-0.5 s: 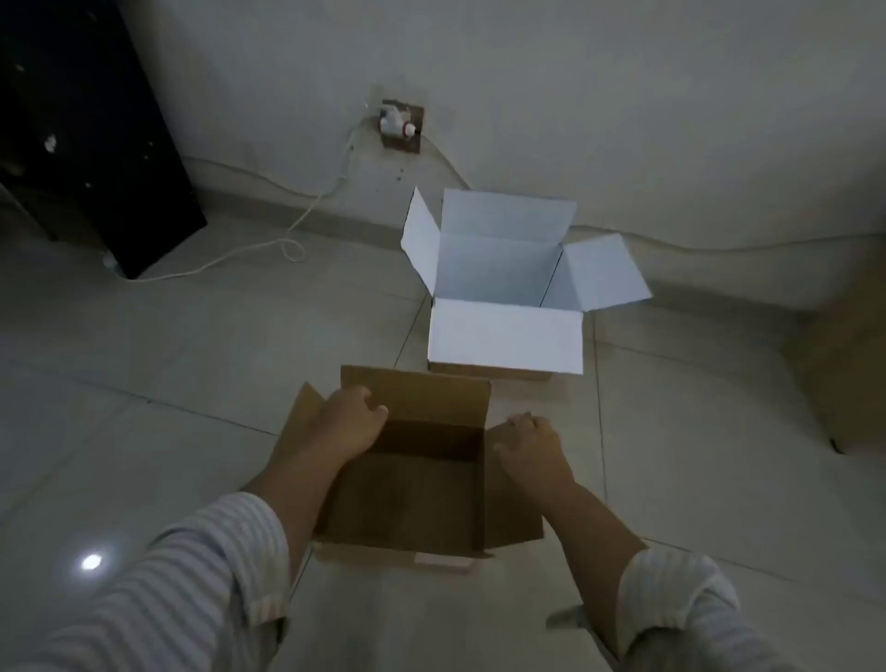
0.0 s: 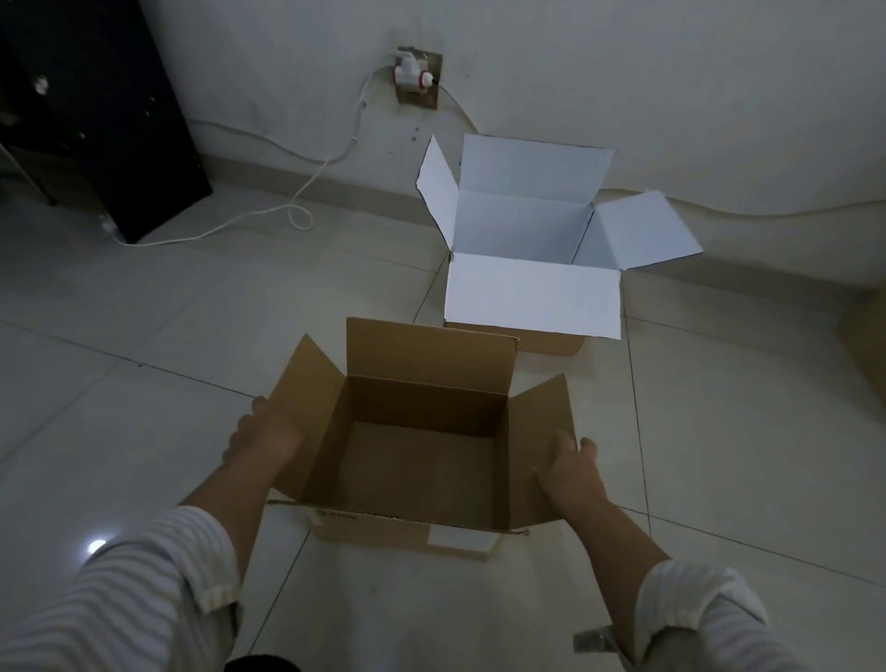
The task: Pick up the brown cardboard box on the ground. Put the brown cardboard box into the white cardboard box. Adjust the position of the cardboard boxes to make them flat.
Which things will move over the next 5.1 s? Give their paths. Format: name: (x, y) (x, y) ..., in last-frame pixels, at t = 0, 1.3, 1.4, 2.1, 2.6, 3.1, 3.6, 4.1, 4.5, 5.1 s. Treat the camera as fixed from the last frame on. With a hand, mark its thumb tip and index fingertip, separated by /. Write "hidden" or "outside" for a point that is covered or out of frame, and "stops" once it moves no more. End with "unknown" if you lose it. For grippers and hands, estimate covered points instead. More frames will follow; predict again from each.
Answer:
brown cardboard box: (419, 446) (618, 16) outside (586, 47) (559, 139) (538, 206) (537, 220) (538, 220) (555, 224) (591, 231)
white cardboard box: (533, 252) (533, 252) (533, 252) (533, 252) (533, 252) (533, 252) (533, 252) (536, 239) (550, 240) (585, 249)
left hand: (293, 433)/(260, 409) (379, 13)/(369, 46) outside/(395, 4) (470, 55)/(466, 74) (468, 140)/(465, 153) (461, 211)/(462, 218) (481, 241)/(471, 231) (518, 268)/(490, 273) (527, 268)/(503, 266) (563, 273)/(542, 271)
right hand: (544, 469)/(558, 437) (814, 85)/(777, 69) (838, 33)/(800, 22) (682, 91)/(676, 72) (630, 160)/(630, 139) (598, 226)/(597, 210) (582, 245)/(582, 233) (555, 262)/(560, 275) (568, 269)/(576, 277) (609, 278)/(617, 289)

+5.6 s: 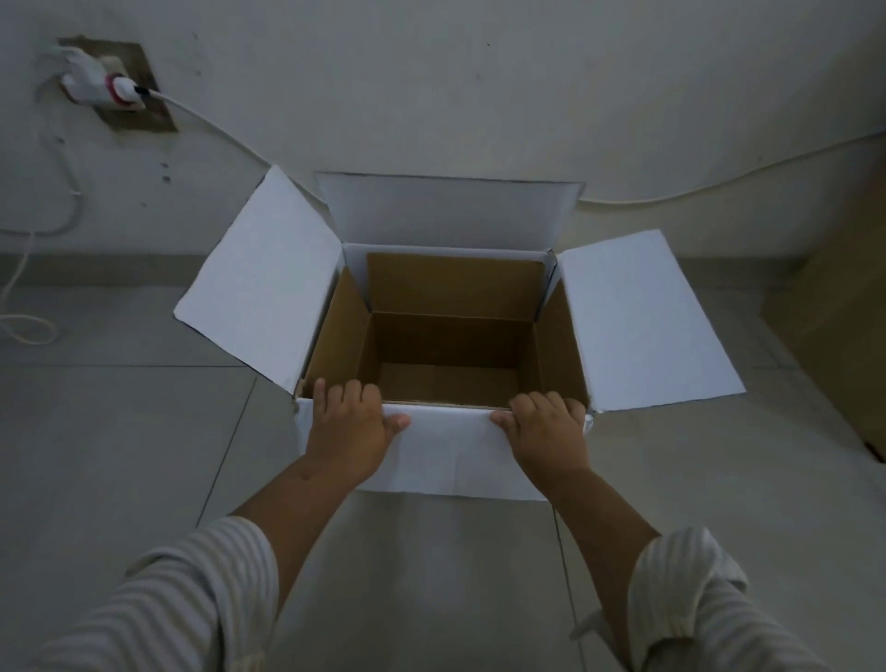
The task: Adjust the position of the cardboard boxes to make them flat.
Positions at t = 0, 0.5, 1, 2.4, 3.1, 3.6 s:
brown cardboard box: (451, 334) (576, 344) (702, 332) (784, 248) (770, 236) (765, 241)
white cardboard box: (450, 349) (652, 387) (802, 360) (818, 256) (780, 250) (765, 259)
left hand: (407, 411)/(375, 403) (551, 416)/(506, 409) (678, 394)/(629, 387) (767, 292)/(728, 293) (747, 283)/(716, 273) (729, 311)/(726, 262)
right hand: (497, 407)/(513, 421) (635, 406)/(643, 415) (762, 394)/(760, 399) (840, 285)/(834, 305) (801, 282)/(809, 281) (817, 297)/(823, 275)

